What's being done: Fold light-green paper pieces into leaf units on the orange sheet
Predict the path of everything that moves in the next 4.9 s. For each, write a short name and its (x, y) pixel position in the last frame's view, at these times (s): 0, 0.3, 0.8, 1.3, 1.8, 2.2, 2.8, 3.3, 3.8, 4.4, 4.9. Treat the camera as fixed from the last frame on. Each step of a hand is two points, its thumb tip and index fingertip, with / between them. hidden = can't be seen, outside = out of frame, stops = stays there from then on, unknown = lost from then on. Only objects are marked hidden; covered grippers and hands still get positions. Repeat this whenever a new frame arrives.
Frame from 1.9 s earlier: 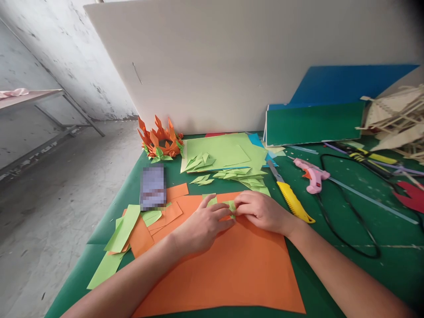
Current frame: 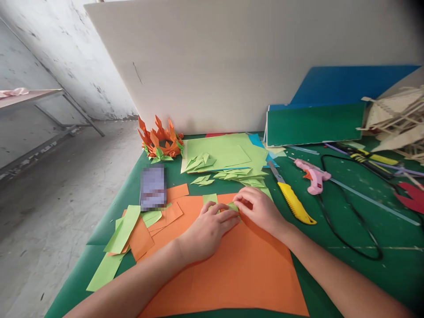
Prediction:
left hand: (221, 227)/(242, 223) (222, 227)/(242, 223) (219, 228)/(242, 222) (220, 227)/(241, 222) (220, 229)/(243, 220) (222, 227)/(243, 221) (221, 226)/(239, 222) (212, 222)/(232, 217) (214, 217)/(232, 214) stops
right hand: (236, 200)/(236, 205) (237, 203)/(236, 207) (237, 205)/(235, 209) (238, 207)/(234, 212) (238, 207)/(235, 213) (238, 206)/(235, 213) (240, 209)/(237, 216) (236, 228)/(234, 213) (240, 205)/(230, 208) (240, 215)/(236, 214) (237, 213)/(237, 214)

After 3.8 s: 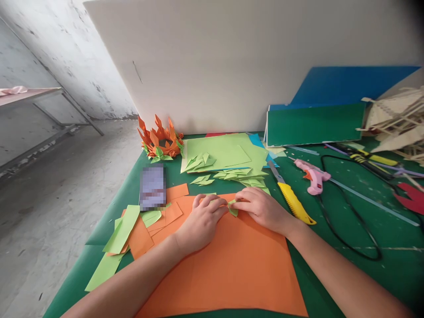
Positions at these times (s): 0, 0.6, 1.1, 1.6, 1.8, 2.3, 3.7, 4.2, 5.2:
left hand: (214, 217)/(232, 214) (213, 217)/(234, 212) (213, 217)/(232, 214) (213, 217)/(233, 215) (214, 217)/(232, 217) (214, 219)/(236, 214) (210, 221)/(233, 218) (212, 221)/(236, 215) (232, 211)/(230, 215)
right hand: (240, 205)/(230, 208) (240, 215)/(236, 214) (237, 213)/(237, 214) (235, 206)/(238, 210) (235, 207)/(238, 210) (236, 206)/(239, 210) (241, 210)/(233, 215) (243, 210)/(233, 216) (238, 209)/(239, 214)

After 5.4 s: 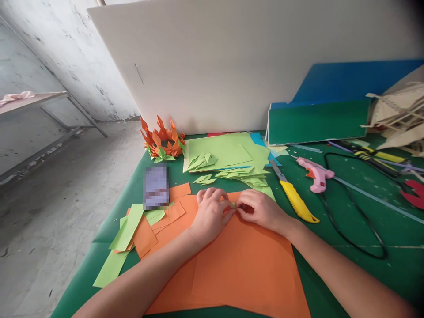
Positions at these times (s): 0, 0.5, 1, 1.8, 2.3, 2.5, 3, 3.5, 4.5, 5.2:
left hand: (233, 209)/(231, 211) (233, 209)/(229, 211) (231, 207)/(229, 210) (229, 208)/(231, 208) (228, 219)/(233, 217) (227, 218)/(234, 215) (222, 222)/(234, 216) (221, 220)/(234, 212) (224, 220)/(237, 217) (224, 219)/(238, 216)
right hand: (240, 208)/(241, 211) (241, 208)/(242, 211) (241, 208)/(243, 210) (239, 207)/(235, 207) (240, 206)/(232, 205) (238, 207)/(234, 207) (238, 204)/(236, 206) (238, 204)/(240, 208) (242, 207)/(239, 212) (241, 208)/(239, 214)

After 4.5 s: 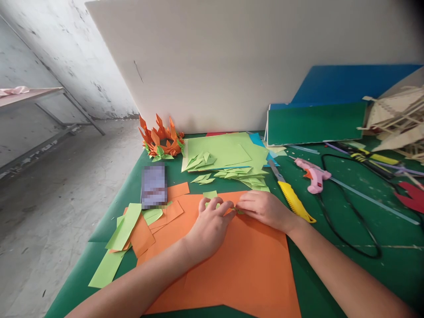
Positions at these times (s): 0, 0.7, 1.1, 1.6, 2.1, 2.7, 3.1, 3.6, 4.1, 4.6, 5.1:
folded light-green paper leaf: (238, 211) (239, 212) (239, 212) (238, 210) (234, 209) (237, 211) (235, 211) (234, 214) (232, 209) stops
left hand: (222, 220)/(236, 217) (222, 219)/(236, 216) (223, 218)/(236, 217) (224, 218)/(237, 216) (223, 217)/(237, 217) (232, 204)/(230, 209) (235, 204)/(228, 209) (232, 208)/(229, 214) (233, 202)/(229, 208) (231, 207)/(225, 212) (229, 206)/(226, 210)
right hand: (240, 207)/(237, 212) (240, 208)/(237, 214) (240, 207)/(237, 213) (243, 206)/(241, 213) (240, 208)/(240, 210) (236, 205)/(239, 205) (235, 205)/(239, 209) (235, 214)/(243, 215) (232, 204)/(236, 207) (235, 206)/(234, 211) (236, 212)/(229, 210)

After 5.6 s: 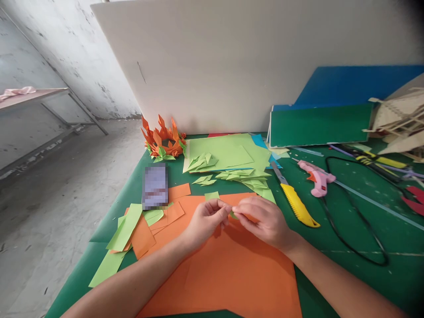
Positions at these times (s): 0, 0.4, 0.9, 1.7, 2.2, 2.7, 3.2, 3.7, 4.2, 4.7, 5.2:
folded light-green paper leaf: (233, 214) (231, 211) (232, 214) (236, 220) (233, 206) (233, 206) (233, 206) (233, 204) (237, 205) (241, 203) (240, 210)
left hand: (232, 206)/(231, 215) (232, 207)/(230, 215) (232, 207)/(228, 215) (232, 211)/(233, 223) (228, 202)/(226, 213) (230, 208)/(226, 217) (226, 214)/(225, 218) (230, 211)/(227, 220) stops
right hand: (239, 215)/(234, 215) (235, 209)/(238, 215) (236, 210)/(241, 218) (236, 217)/(243, 223) (236, 210)/(235, 203) (239, 210)/(233, 214) (235, 211)/(233, 216) (236, 210)/(236, 214) (235, 210)/(240, 205) (238, 205)/(248, 199) (236, 211)/(241, 203)

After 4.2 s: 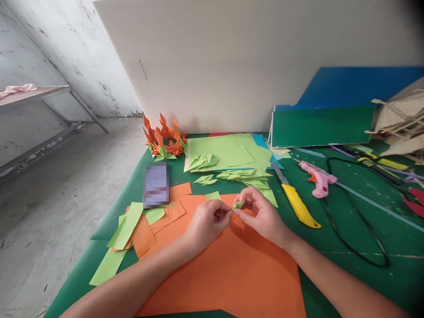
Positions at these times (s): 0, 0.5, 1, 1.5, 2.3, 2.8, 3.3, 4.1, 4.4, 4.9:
folded light-green paper leaf: (238, 205) (242, 203) (242, 209) (239, 211) (238, 215) (237, 213) (240, 211) (242, 211) (235, 205) (237, 205)
left hand: (229, 215)/(229, 218) (230, 214)/(229, 213) (231, 213)/(228, 214) (234, 212)/(230, 213) (235, 210)/(231, 216) (235, 212)/(229, 214) (240, 212)/(230, 213) (237, 210)/(232, 215) (232, 203)/(226, 210) (229, 201)/(226, 210)
right hand: (236, 210)/(241, 205) (240, 205)/(249, 199) (238, 210)/(243, 203) (238, 212)/(241, 214) (240, 216)/(241, 222) (242, 219)/(238, 228) (239, 211)/(244, 214) (238, 209)/(248, 207) (238, 205)/(243, 201) (235, 208)/(240, 196)

